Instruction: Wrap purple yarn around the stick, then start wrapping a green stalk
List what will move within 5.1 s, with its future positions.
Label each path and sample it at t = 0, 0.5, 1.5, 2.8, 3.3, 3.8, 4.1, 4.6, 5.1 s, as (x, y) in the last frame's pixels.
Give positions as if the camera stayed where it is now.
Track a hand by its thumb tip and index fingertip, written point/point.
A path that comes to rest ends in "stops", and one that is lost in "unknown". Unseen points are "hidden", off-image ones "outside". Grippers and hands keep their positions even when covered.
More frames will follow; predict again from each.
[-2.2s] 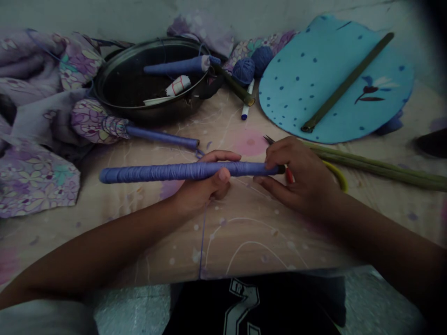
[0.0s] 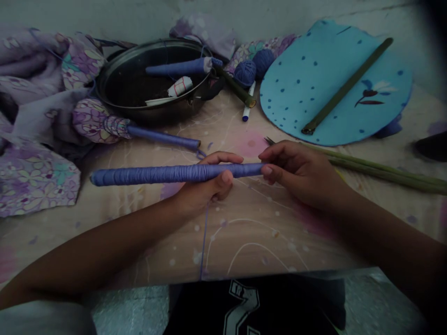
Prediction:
long stick wrapped in purple yarn: (185, 173) (185, 171) (183, 173) (185, 171) (189, 170) (198, 165) (200, 132) (211, 117) (210, 132)
purple yarn strand: (205, 233) (205, 233) (205, 233) (205, 231) (206, 233) (206, 229) (213, 218) (215, 207) (213, 210)
left hand: (226, 173)/(240, 163) (229, 173)/(243, 167) (228, 170)/(241, 161) (232, 174)/(238, 160) (232, 169)/(237, 163) (222, 158)/(233, 154) (202, 142)/(227, 148) (144, 69)/(160, 97) (161, 122)/(164, 113)
right hand: (259, 169)/(263, 162) (263, 159)/(264, 177) (259, 177)/(265, 165) (258, 177)/(259, 172) (270, 154)/(255, 172) (261, 172)/(268, 164) (276, 152)/(285, 146) (277, 145)/(287, 138) (268, 149)/(270, 144)

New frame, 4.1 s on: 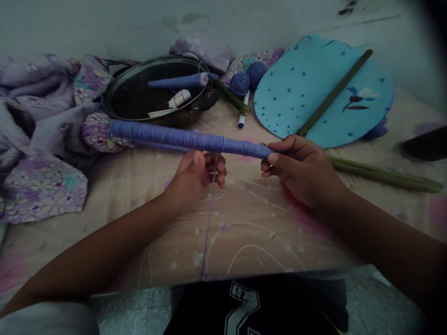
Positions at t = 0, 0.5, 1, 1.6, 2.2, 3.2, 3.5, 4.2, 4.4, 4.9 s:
long stick wrapped in purple yarn: (197, 140) (206, 127) (206, 140) (205, 151) (205, 160) (200, 160) (203, 156) (203, 152) (204, 152) (191, 153)
purple yarn strand: (209, 219) (213, 209) (211, 213) (210, 215) (211, 221) (208, 223) (211, 219) (210, 218) (211, 218) (206, 219)
left hand: (197, 151)/(221, 154) (146, 89)/(160, 112) (162, 132)/(164, 124) (154, 145)/(152, 138) (156, 142)/(165, 152) (148, 147)/(141, 139) (147, 143)/(154, 152) (151, 154)/(143, 145) (155, 156)/(143, 150) (205, 174)/(208, 167)
right hand: (266, 157)/(275, 152) (268, 151)/(277, 144) (260, 154)/(262, 149) (259, 155)/(259, 150) (260, 159)/(266, 155) (254, 159)/(252, 169) (262, 152)/(264, 159) (258, 152)/(260, 163) (260, 153)/(265, 162) (260, 157)/(263, 166)

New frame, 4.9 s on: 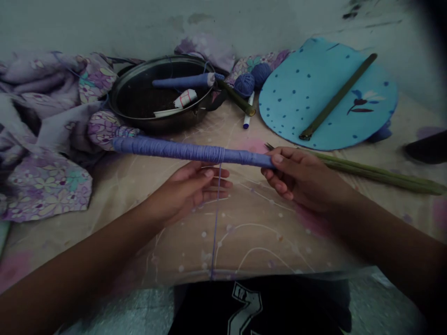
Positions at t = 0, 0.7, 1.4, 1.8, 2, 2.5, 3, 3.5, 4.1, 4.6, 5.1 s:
long stick wrapped in purple yarn: (200, 153) (211, 137) (232, 143) (230, 138) (254, 116) (243, 144) (252, 141) (252, 141) (245, 138) (246, 146) (244, 146)
purple yarn strand: (217, 219) (213, 224) (217, 235) (220, 236) (220, 237) (221, 236) (221, 234) (228, 231) (221, 235) (222, 233) (220, 230)
left hand: (215, 174)/(217, 167) (243, 156)/(233, 171) (259, 187)/(249, 196) (256, 191)/(253, 205) (257, 191)/(254, 206) (259, 190)/(257, 200) (254, 182)/(251, 194) (260, 179)/(262, 193) (262, 183)/(263, 195) (261, 182)/(261, 194) (254, 176)/(257, 188)
right hand: (269, 157)/(273, 166) (271, 158)/(275, 164) (264, 189)/(261, 183) (267, 174)/(260, 187) (266, 200)/(259, 194) (270, 184)/(264, 187) (270, 166)/(263, 180) (268, 165)/(269, 179) (264, 175)/(262, 180) (265, 163)/(265, 189) (262, 174)/(256, 182)

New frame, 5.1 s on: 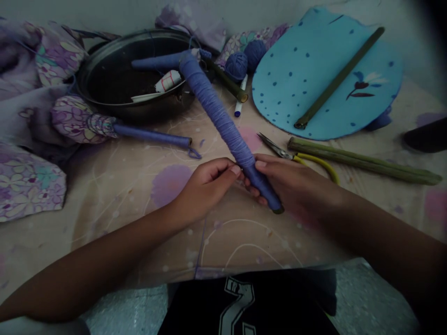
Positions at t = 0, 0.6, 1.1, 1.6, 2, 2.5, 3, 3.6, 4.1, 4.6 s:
long stick wrapped in purple yarn: (231, 135) (233, 129) (255, 115) (259, 116) (245, 123) (250, 112) (228, 120) (246, 146) (247, 141) (256, 142)
purple yarn strand: (204, 229) (203, 233) (210, 235) (207, 224) (207, 231) (205, 252) (209, 235) (211, 228) (212, 230) (214, 224)
left hand: (243, 169)/(245, 183) (246, 180)/(245, 184) (248, 182)/(250, 192) (240, 169)/(238, 178) (243, 175)/(244, 187) (256, 192)/(258, 202) (251, 181)/(251, 191) (255, 183)/(254, 189) (253, 183)/(249, 185) (250, 184)/(249, 187)
right hand: (252, 166)/(245, 176) (251, 158)/(254, 168) (254, 157)/(264, 151) (256, 165)/(257, 160) (271, 146)/(254, 156) (259, 162)/(267, 156) (257, 174)/(257, 168) (247, 172)/(247, 167) (257, 166)/(254, 165) (266, 140)/(252, 158)

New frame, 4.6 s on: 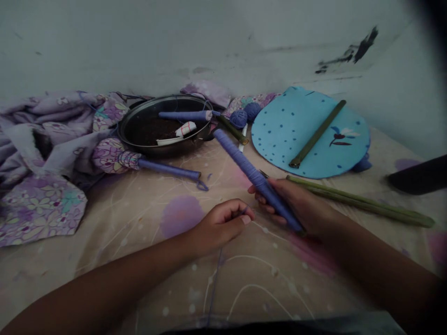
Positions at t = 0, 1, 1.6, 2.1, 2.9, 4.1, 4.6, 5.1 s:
long stick wrapped in purple yarn: (257, 180) (257, 187) (262, 191) (247, 193) (250, 198) (249, 192) (236, 191) (233, 183)
purple yarn strand: (220, 258) (220, 260) (217, 265) (218, 269) (218, 270) (218, 268) stops
left hand: (253, 218)/(252, 221) (253, 222)/(243, 230) (260, 227)/(248, 237) (257, 229)/(245, 236) (257, 232)/(248, 237) (255, 227)/(248, 232) (255, 221)/(251, 223) (253, 222)/(255, 219)
right hand: (265, 179)/(254, 193) (262, 192)/(258, 202) (262, 222)/(261, 211) (257, 200)/(255, 214) (253, 195)/(255, 210) (254, 208)/(249, 199) (258, 203)/(254, 211) (252, 201)/(252, 196)

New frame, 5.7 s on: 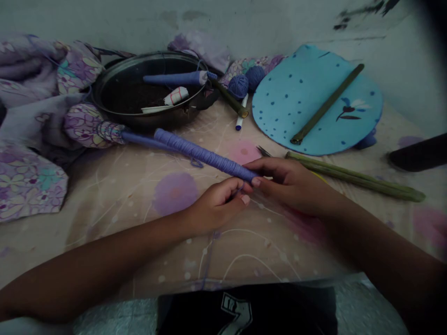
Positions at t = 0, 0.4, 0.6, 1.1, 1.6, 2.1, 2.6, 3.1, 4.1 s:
long stick wrapped in purple yarn: (220, 164) (219, 163) (216, 163) (205, 166) (211, 165) (203, 168) (197, 176) (201, 172) (196, 185)
left hand: (251, 197)/(251, 197) (252, 187)/(251, 191) (241, 168)/(239, 189) (237, 171)/(237, 189) (235, 165)/(239, 185) (238, 170)/(243, 185) (237, 174)/(247, 188) (231, 169)/(243, 185) (233, 176)/(246, 187)
right hand: (251, 182)/(241, 176) (256, 177)/(245, 178) (256, 188)/(241, 187) (260, 161)/(253, 183) (254, 178)/(258, 176) (255, 168)/(262, 175) (260, 174)/(262, 163) (261, 172)/(260, 163) (262, 177)/(268, 170)

